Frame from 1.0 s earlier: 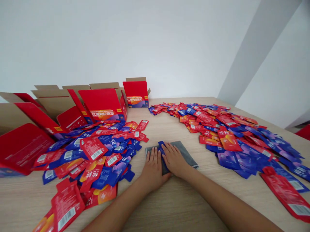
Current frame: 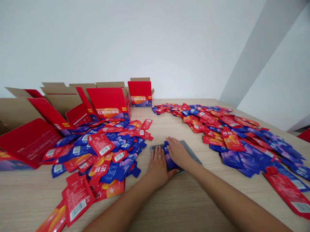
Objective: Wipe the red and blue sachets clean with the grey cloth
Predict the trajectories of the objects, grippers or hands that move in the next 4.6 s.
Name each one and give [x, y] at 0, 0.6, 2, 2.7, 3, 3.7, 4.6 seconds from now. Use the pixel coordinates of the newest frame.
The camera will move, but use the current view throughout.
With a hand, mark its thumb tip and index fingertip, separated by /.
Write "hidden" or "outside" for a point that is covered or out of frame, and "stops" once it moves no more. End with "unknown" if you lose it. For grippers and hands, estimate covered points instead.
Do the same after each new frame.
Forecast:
blue sachet: [169, 157] [184, 151] [164, 138] [168, 143] [170, 145] [180, 149] hidden
right hand: [169, 146]/[166, 139] [180, 145]/[180, 138] [164, 142]/[162, 136] [172, 142]/[167, 135] [170, 148]/[167, 140] [179, 156]/[176, 148] [163, 124]/[163, 117]

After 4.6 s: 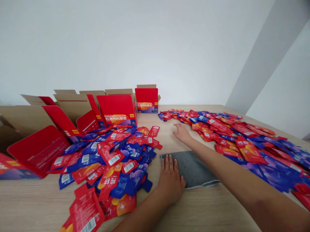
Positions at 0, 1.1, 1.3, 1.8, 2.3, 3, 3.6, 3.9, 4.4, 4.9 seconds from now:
red sachet: hidden [178, 159] [178, 160] [181, 154] [192, 152] [189, 165] [199, 161] [186, 168] [180, 148] [184, 152]
left hand: [184, 176]/[176, 160] [184, 174]/[177, 157] [182, 174]/[176, 157] [181, 174]/[172, 157] [189, 177]/[173, 158] [190, 178]/[172, 158] stops
right hand: [173, 131]/[172, 124] [183, 168]/[177, 160] [180, 167]/[175, 159] [182, 157]/[177, 149] [193, 154]/[186, 143] [183, 153]/[182, 145] [193, 149]/[187, 138] [183, 159]/[176, 151] [179, 150]/[177, 143] [191, 163]/[178, 151]

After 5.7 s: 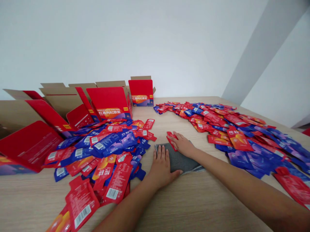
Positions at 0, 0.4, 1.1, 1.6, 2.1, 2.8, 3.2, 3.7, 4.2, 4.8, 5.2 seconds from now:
red sachet: [172, 140] [167, 141] [101, 142] stops
red sachet: hidden hidden [194, 126] [186, 135] [187, 135] [188, 136] [167, 150] [186, 140] [175, 163] [188, 147] [189, 163]
left hand: [183, 170]/[168, 150] [179, 165]/[169, 150] unknown
right hand: [173, 142]/[168, 137] [168, 140]/[161, 128] [196, 129]/[197, 124] [187, 135]/[185, 130] unknown

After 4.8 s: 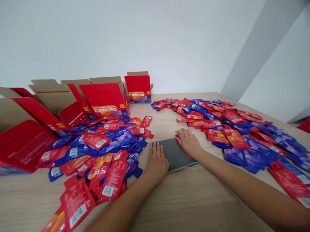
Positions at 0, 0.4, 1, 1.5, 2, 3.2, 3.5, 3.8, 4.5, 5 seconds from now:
red sachet: [183, 146] [185, 156] [166, 137] [166, 142] [167, 147] [114, 127] stops
red sachet: [186, 120] [186, 120] [186, 120] [186, 120] [186, 120] [181, 121] [180, 121] [169, 132] [176, 154] [187, 148]
right hand: [177, 137]/[177, 131] [179, 134]/[174, 127] [166, 139]/[164, 132] [176, 137]/[169, 127] [170, 146]/[165, 139] [166, 118]/[164, 111] [182, 122]/[181, 120] [172, 134]/[165, 134] [172, 143]/[167, 136] [184, 141]/[185, 130]

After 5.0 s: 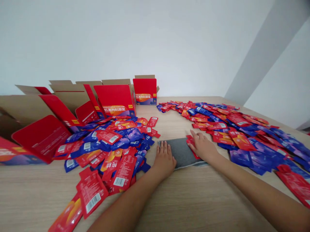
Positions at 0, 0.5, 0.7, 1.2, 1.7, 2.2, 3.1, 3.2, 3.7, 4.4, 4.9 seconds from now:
red sachet: [193, 147] [178, 149] [176, 151] [189, 147] [191, 147] [180, 152] [177, 151] [176, 151] [174, 145] [166, 134] [116, 133]
right hand: [189, 141]/[191, 130] [180, 137]/[175, 129] [174, 140]/[171, 134] [186, 138]/[185, 131] [188, 147]/[192, 136] [183, 150]/[174, 143] [181, 147]/[171, 139] [179, 152]/[170, 142] [177, 147]/[172, 140] [167, 133]/[165, 122] [187, 125]/[185, 120]

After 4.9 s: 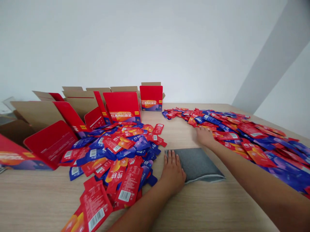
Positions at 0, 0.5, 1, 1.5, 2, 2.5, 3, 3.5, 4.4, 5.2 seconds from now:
red sachet: [201, 129] [195, 141] [186, 169] [210, 161] [197, 157] [197, 157] [202, 157] [181, 149] [190, 156] hidden
right hand: [195, 134]/[193, 128] [198, 145]/[188, 139] [182, 155]/[178, 147] [200, 150]/[198, 143] [195, 152]/[195, 141] [192, 150]/[191, 144] [198, 150]/[196, 137] [184, 154]/[179, 146] [192, 156]/[185, 148] [192, 153]/[186, 145]

